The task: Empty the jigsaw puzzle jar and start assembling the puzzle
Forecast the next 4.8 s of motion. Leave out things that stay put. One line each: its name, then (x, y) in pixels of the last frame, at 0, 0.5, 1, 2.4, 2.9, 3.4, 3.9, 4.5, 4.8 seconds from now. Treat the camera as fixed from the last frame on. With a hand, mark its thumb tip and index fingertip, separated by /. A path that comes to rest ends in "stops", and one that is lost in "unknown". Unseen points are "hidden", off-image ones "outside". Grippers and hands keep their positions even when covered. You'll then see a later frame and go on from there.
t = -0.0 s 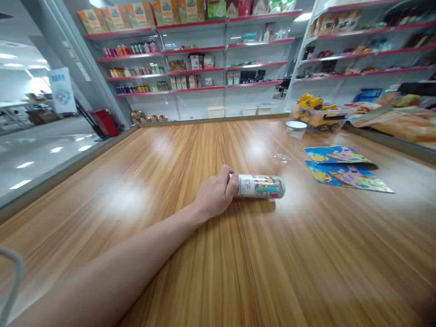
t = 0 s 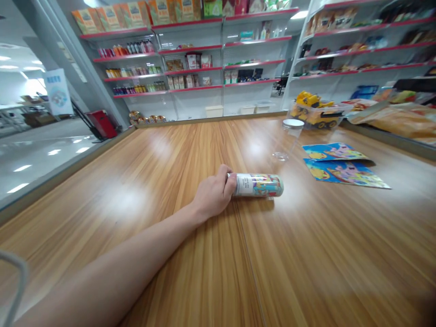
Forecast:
clear plastic puzzle jar: (258, 185) (260, 186) (248, 179) (237, 175) (238, 176) (237, 166) (240, 173) (249, 171) (248, 162)
round silver lid: (230, 183) (233, 184) (221, 176) (213, 176) (203, 175) (195, 173) stops
cartoon reference picture sheet: (260, 185) (262, 186) (250, 179) (241, 175) (238, 176) (237, 166) (240, 171) (250, 169) (250, 159)
left hand: (235, 173)/(233, 178) (235, 174)/(233, 180) (223, 169)/(226, 171) (211, 161)/(217, 173) (217, 168)/(215, 161) (235, 179)/(233, 175) (225, 168)/(235, 183) (236, 176)/(240, 201) (233, 171)/(236, 184)

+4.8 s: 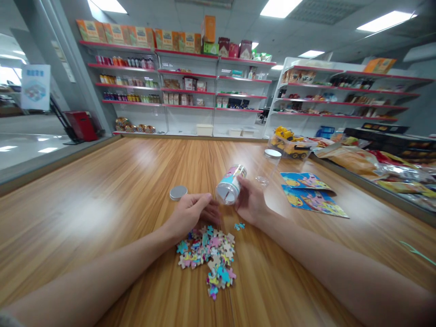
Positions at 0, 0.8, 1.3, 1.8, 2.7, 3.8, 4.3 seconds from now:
clear plastic puzzle jar: (232, 184) (213, 187) (213, 190) (214, 191) (210, 188) (212, 184) (213, 184)
cartoon reference picture sheet: (233, 182) (216, 187) (216, 188) (217, 189) (213, 187) (215, 183) (215, 182)
clear jar with silver lid and white label: (268, 167) (268, 167) (276, 169) (266, 167) hidden (281, 162) (281, 162)
left hand: (217, 194)/(219, 206) (204, 199)/(205, 194) (205, 200)/(206, 196) (207, 199)/(208, 196) (204, 196)/(204, 194) stops
right hand: (237, 175)/(232, 177) (265, 165)/(292, 156) (263, 169)/(280, 164) (276, 179)/(297, 175) unknown

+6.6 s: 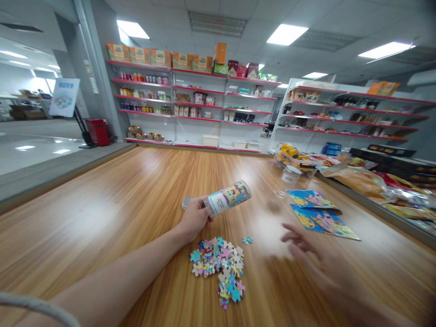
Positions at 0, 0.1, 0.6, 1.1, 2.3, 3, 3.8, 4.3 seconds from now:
clear plastic puzzle jar: (227, 198) (227, 200) (235, 199) (235, 202) (233, 206) (230, 209) (231, 213) (232, 208)
cartoon reference picture sheet: (230, 197) (229, 199) (236, 197) (234, 203) (234, 207) (233, 209) (231, 214) (227, 210)
left hand: (217, 210)/(219, 209) (219, 210)/(220, 211) (223, 208)/(222, 207) (226, 225)/(228, 205) (228, 227)/(228, 201) (226, 225)/(228, 201) (217, 211)/(220, 214) (215, 209)/(210, 219)

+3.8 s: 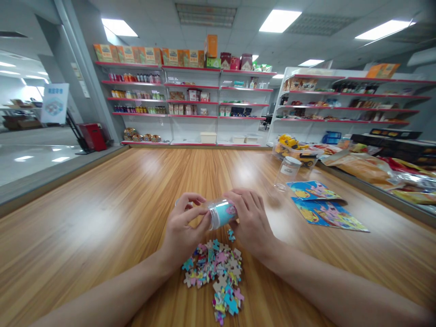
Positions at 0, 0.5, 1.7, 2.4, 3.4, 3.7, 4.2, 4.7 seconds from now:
clear plastic puzzle jar: (225, 213) (226, 207) (226, 203) (242, 177) (237, 167) stops
cartoon reference picture sheet: (225, 213) (221, 208) (213, 201) (202, 188) (217, 221) (219, 215) (217, 202) (216, 193)
left hand: (209, 211)/(212, 215) (206, 209)/(203, 221) (208, 203)/(194, 196) (195, 194)/(195, 200) (206, 212)/(211, 210) (207, 206)/(205, 210) (210, 205)/(203, 196) (200, 198)/(200, 191)
right hand: (231, 212)/(224, 198) (235, 207)/(228, 193) (233, 208)/(228, 194) (231, 183)/(241, 180) (224, 204)/(213, 211) (224, 214)/(215, 203) (231, 200)/(233, 194) (231, 196)/(231, 193)

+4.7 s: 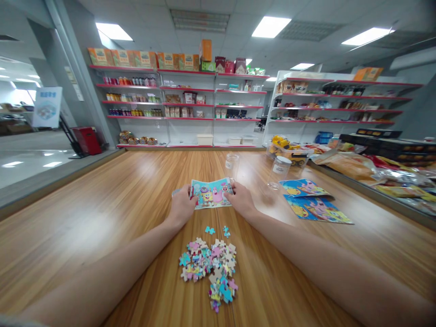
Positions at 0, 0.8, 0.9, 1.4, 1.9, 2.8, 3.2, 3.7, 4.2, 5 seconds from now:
clear plastic puzzle jar: (232, 167) (232, 167) (232, 167) (232, 167) (232, 167) (222, 174) (223, 174) (228, 172) stops
round silver lid: (176, 193) (176, 193) (174, 192) (191, 186) (196, 193) (188, 190) (189, 189) hidden hidden hidden
left hand: (196, 199)/(196, 192) (203, 202)/(208, 201) (197, 198)/(201, 193) (190, 193)/(192, 184) (197, 200)/(202, 195) (192, 194)/(195, 188) (200, 200)/(203, 197) (200, 198)/(203, 195) (199, 202)/(204, 199) (201, 197)/(191, 194)
right hand: (227, 196)/(227, 193) (217, 204)/(212, 202) (217, 204)/(211, 202) (217, 205)/(211, 202) (228, 175)/(245, 166) (217, 191)/(221, 179) (219, 187)/(224, 176) (223, 182)/(233, 169) (227, 177)/(230, 169) (212, 188)/(212, 176)

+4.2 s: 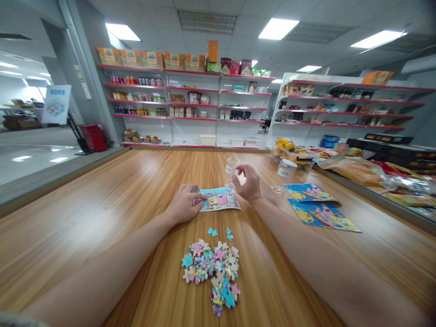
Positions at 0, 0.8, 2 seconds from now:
cartoon reference picture sheet: (218, 200) (214, 200) (212, 189)
left hand: (202, 202)/(207, 200) (204, 197)/(194, 194) (199, 192)/(199, 192)
right hand: (230, 178)/(233, 170) (215, 188)/(215, 176) (227, 192)/(226, 194)

